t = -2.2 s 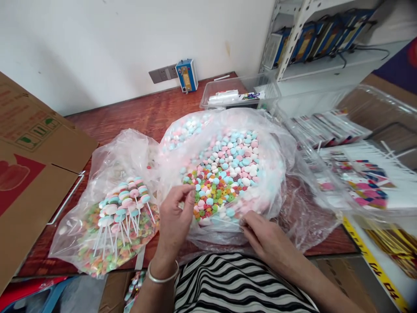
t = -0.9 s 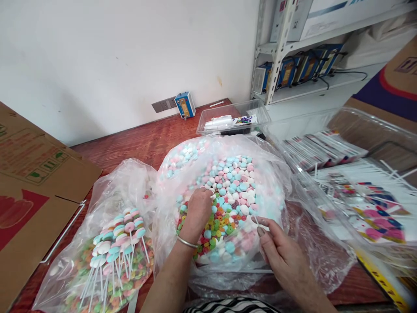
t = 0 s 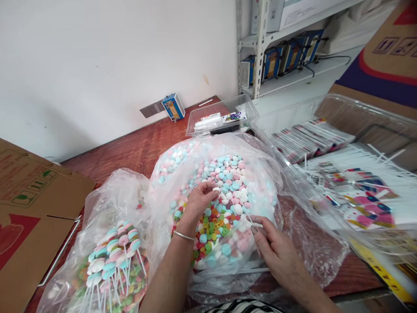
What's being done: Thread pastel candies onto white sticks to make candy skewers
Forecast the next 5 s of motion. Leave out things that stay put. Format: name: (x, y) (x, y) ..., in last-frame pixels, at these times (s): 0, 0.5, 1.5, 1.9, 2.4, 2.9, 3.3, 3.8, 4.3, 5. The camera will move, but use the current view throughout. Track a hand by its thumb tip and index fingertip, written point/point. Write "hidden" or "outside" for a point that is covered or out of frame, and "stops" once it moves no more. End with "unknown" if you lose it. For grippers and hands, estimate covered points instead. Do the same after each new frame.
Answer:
white stick (candy skewer): (250, 223) (252, 223) (247, 210) (245, 211) (235, 218) (236, 218) (240, 222) (224, 228) (200, 242) (201, 241)
white candy: hidden hidden (228, 196) (237, 206) (222, 199) (226, 203) (236, 215) (226, 229) (201, 243) (203, 243)
left hand: (218, 190)/(217, 188) (224, 187)/(222, 187) (232, 198)/(229, 197) (243, 211)/(239, 204) (229, 205)/(222, 194) (231, 208)/(227, 201) (236, 219)/(237, 211) (178, 227)/(185, 219) (176, 228)/(180, 225) (176, 228)/(182, 221)
right hand: (254, 229)/(247, 221) (258, 228)/(250, 222) (250, 215)/(244, 210) (245, 210)/(242, 211) (245, 234)/(236, 239) (243, 230)/(242, 241) (243, 230)/(242, 239) (231, 238)/(237, 252) (206, 249)/(211, 261) (208, 248)/(213, 261)

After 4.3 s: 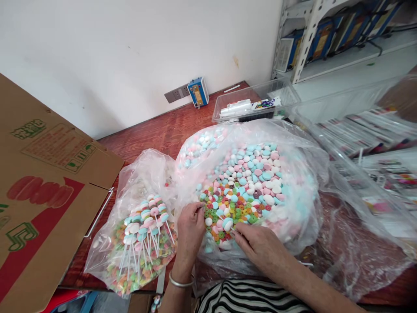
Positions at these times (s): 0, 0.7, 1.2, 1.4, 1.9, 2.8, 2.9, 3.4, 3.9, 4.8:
white stick (candy skewer): (227, 223) (229, 223) (228, 222) (231, 220) (249, 205) (293, 195) (293, 195) (291, 197) (315, 185) (264, 209)
white candy: (229, 225) (230, 225) (229, 223) (233, 221) (250, 207) (296, 198) (296, 199) (292, 200) (315, 188) (268, 215)
green gummy candy: hidden hidden (216, 210) (224, 213) (244, 199) (291, 191) (291, 191) (289, 192) (313, 177) (263, 207)
pastel blue candy: hidden hidden hidden hidden hidden hidden hidden hidden (282, 177) (251, 190)
left hand: (203, 208)/(206, 206) (203, 208)/(208, 203) (215, 211)/(217, 208) (225, 214)/(224, 210) (243, 195)/(245, 195) (249, 167)/(252, 165) (249, 167)/(253, 165) (263, 167)/(270, 163) (280, 180)/(281, 176) (259, 194)/(250, 189)
right hand: (234, 231)/(238, 243) (236, 230)/(240, 244) (235, 228)/(240, 242) (238, 226)/(240, 238) (259, 219)/(252, 221) (298, 205)/(294, 216) (297, 205)/(294, 217) (297, 208)/(289, 216) (302, 194)/(300, 201) (274, 224)/(271, 238)

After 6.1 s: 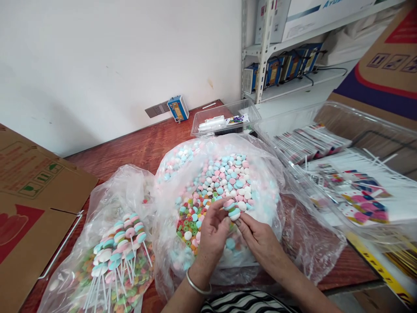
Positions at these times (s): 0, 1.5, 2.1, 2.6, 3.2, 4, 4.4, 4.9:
white stick (candy skewer): (234, 213) (220, 228) (208, 235) (209, 232) (208, 236) (219, 224) (227, 217) (244, 207)
white candy: (236, 216) (223, 231) (212, 239) (213, 235) (213, 240) (223, 229) (228, 221) (247, 212)
pastel blue candy: (229, 204) (214, 220) (203, 229) (204, 226) (203, 230) (215, 218) (226, 211) (241, 202)
left hand: (227, 214)/(226, 201) (184, 225)/(188, 225) (190, 224)/(191, 223) (183, 225)/(188, 222) (192, 222)/(192, 222) (207, 206)/(216, 211) (218, 199)/(230, 203) (211, 181)/(210, 182)
right hand: (237, 220)/(235, 229) (230, 237)/(232, 246) (220, 244)/(222, 253) (221, 241)/(223, 253) (221, 245)/(222, 255) (229, 235)/(223, 238) (231, 223)/(226, 229) (248, 216)/(249, 226)

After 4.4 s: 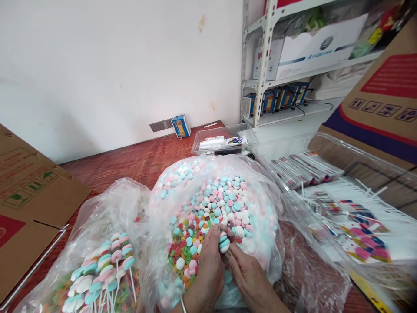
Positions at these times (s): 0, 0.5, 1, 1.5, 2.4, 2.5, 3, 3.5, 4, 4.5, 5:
white stick (candy skewer): (224, 243) (240, 233) (238, 235) (240, 226) (233, 239) (232, 244) (232, 244) (232, 243) (228, 240) (220, 238) (222, 241)
white candy: (225, 249) (245, 239) (243, 240) (244, 232) (239, 247) (237, 250) (238, 250) (239, 251) (234, 248) (227, 251) (229, 253)
pastel blue candy: (223, 237) (239, 227) (237, 227) (240, 218) (228, 232) (226, 237) (227, 238) (228, 238) (226, 235) (218, 237) (220, 239)
pink and white candy: hidden hidden hidden (218, 194) (214, 219) (212, 218) (212, 220) (216, 221) (216, 220) (210, 223) (214, 226)
left hand: (215, 223)/(227, 228) (209, 201)/(207, 202) (214, 194)/(216, 196) (217, 197)/(217, 194) (220, 222)/(218, 218) (217, 221)/(216, 217) (217, 223)/(215, 216) (219, 224)/(218, 217) (218, 224)/(219, 219) (207, 212)/(212, 216) (207, 221)/(219, 224)
right hand: (228, 251)/(222, 258) (246, 244)/(247, 257) (246, 245)/(244, 257) (249, 239)/(241, 239) (243, 258)/(240, 269) (242, 264)/(241, 278) (242, 261)/(241, 278) (241, 261)/(243, 280) (234, 257)/(235, 275) (230, 261)/(223, 264) (232, 265)/(226, 261)

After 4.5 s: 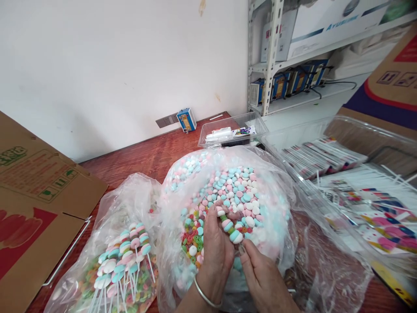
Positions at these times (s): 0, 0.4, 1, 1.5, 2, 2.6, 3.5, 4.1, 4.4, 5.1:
white stick (candy skewer): (230, 228) (232, 230) (163, 239) (111, 245) stops
white stick (candy skewer): hidden hidden hidden hidden hidden (234, 266) (256, 238) stops
left hand: (216, 202)/(221, 206) (217, 211)/(229, 214) (172, 223)/(180, 217) (121, 239)/(111, 235) (186, 253)/(189, 244) (212, 262)/(217, 258) (201, 224)/(207, 221) (208, 213)/(211, 216) (210, 198)/(214, 193) (226, 184)/(227, 182)
right hand: (241, 249)/(234, 252) (243, 252)/(237, 249) (214, 255)/(210, 247) (248, 292)/(252, 305) (255, 291)/(255, 300) (255, 278)/(255, 287) (264, 249)/(259, 249) (266, 244)/(264, 254) stops

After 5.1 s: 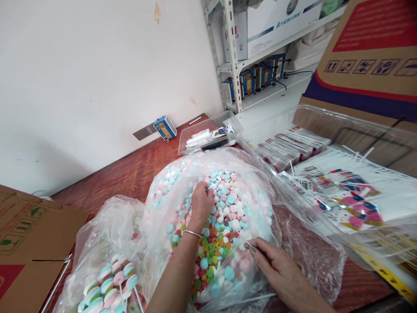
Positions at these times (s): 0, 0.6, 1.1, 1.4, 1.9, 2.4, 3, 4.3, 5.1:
white stick (candy skewer): (242, 242) (240, 239) (241, 242) (244, 241) (225, 231) (221, 236) (223, 237) (202, 255) (203, 251)
white candy: hidden hidden hidden (215, 189) (211, 216) (207, 218) (214, 222) (201, 254) (204, 250)
left hand: (209, 191)/(210, 187) (207, 187)/(208, 184) (210, 193)/(216, 186) (215, 193)/(214, 188) (215, 219)/(211, 212) (211, 221)/(207, 214) (217, 226)/(214, 221) (185, 248)/(186, 246) (187, 251)/(188, 243)
right hand: (252, 249)/(249, 258) (250, 249)/(249, 260) (249, 250)/(249, 262) (250, 245)/(242, 244) (231, 241)/(220, 223) (228, 247)/(216, 235) (228, 245)/(218, 244) (207, 261)/(216, 274) (209, 257)/(217, 272)

